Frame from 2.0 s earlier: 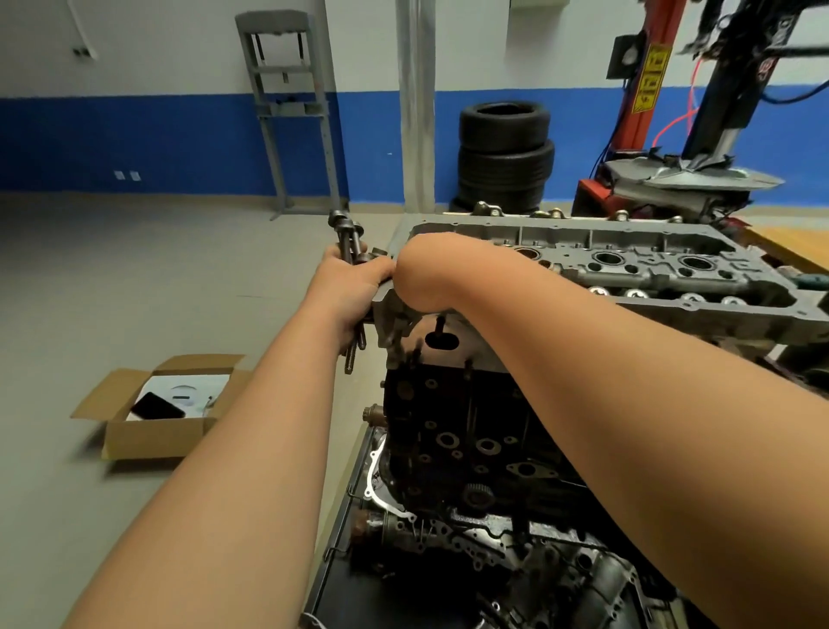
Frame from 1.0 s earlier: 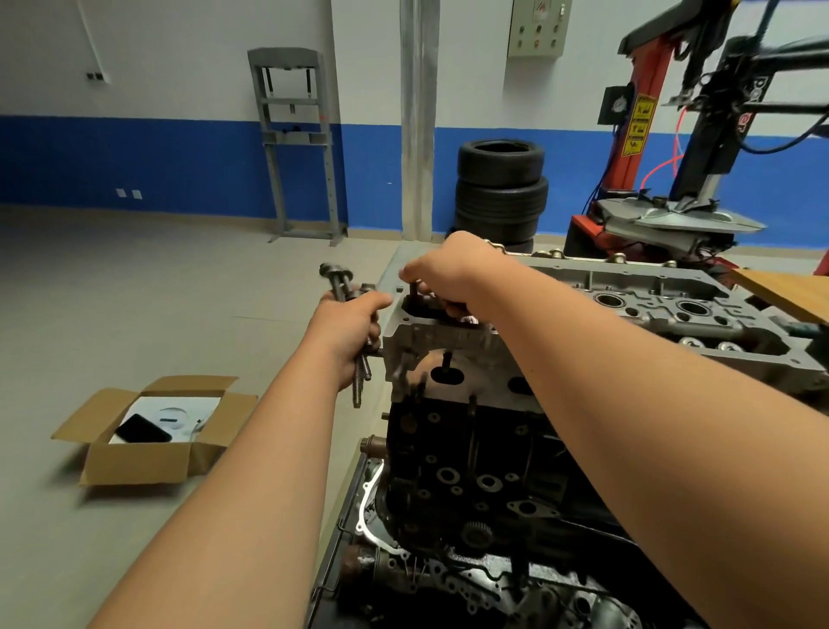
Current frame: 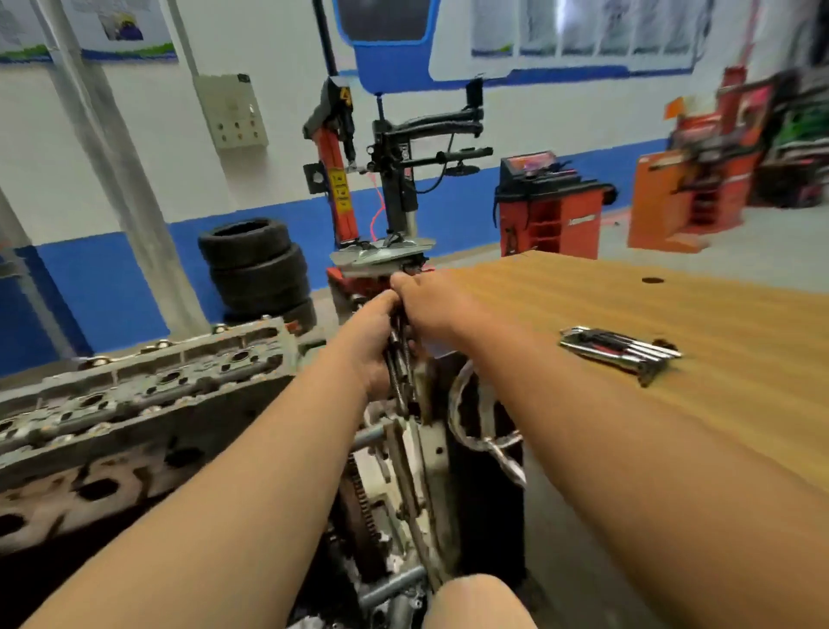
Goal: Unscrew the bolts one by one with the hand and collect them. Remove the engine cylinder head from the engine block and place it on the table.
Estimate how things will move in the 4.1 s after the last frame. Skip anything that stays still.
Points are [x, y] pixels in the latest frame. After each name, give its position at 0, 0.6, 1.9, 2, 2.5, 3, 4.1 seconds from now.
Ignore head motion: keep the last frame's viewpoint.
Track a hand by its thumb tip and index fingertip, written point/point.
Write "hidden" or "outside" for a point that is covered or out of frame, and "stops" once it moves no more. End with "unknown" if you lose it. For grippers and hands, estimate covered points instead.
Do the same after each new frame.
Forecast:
bunch of long steel bolts: [399, 357] [716, 370] stops
left hand: [409, 296]/[421, 308] [748, 379]/[703, 326] [307, 376]/[306, 332] [242, 357]/[239, 320] [22, 405]/[8, 393] outside outside
right hand: [395, 281]/[399, 307] [778, 351]/[769, 368] [600, 363]/[613, 364] [468, 345]/[471, 347] [262, 341]/[303, 336] [272, 331]/[305, 348] [264, 324]/[302, 343]

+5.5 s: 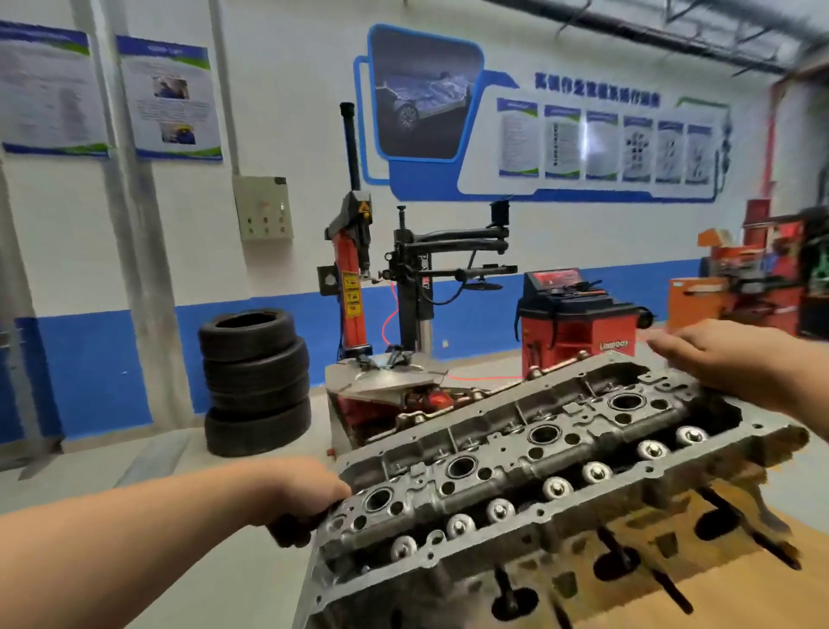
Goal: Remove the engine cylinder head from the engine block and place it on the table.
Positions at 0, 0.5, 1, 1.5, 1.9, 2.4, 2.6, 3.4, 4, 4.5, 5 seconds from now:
aluminium engine cylinder head: [538, 499] [690, 560] [698, 580] [703, 599] stops
left hand: [340, 503]/[335, 521] [520, 488]/[513, 499] [559, 506]/[533, 501] [226, 627]/[285, 621] unknown
right hand: [644, 337]/[659, 363] outside outside outside/[245, 618] unknown

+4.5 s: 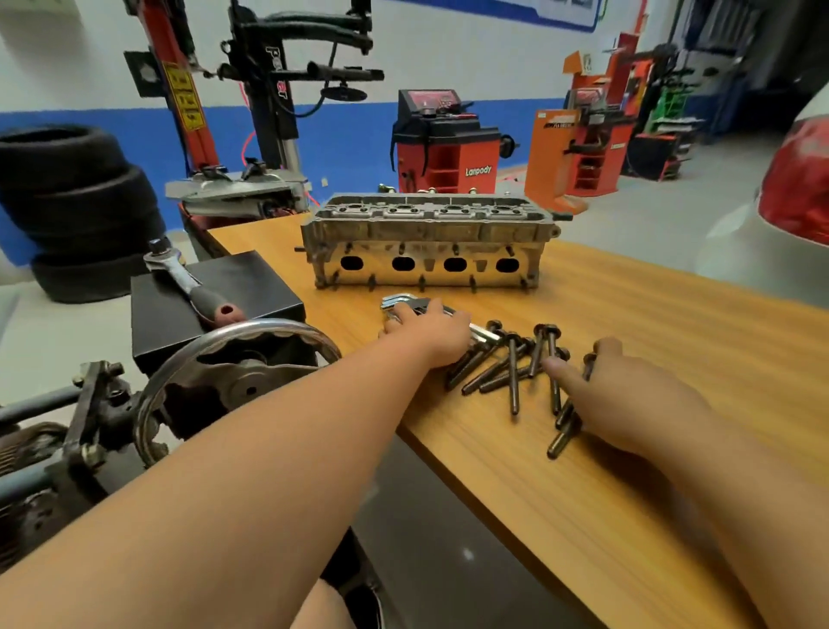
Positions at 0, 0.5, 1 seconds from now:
long steel bolt: [567, 432] [532, 375] [540, 372]
left hand: [459, 312]/[434, 295] [447, 310]/[448, 279] [240, 299]/[221, 317]
right hand: [544, 350]/[597, 345] [512, 364]/[535, 328] [513, 378]/[536, 340]

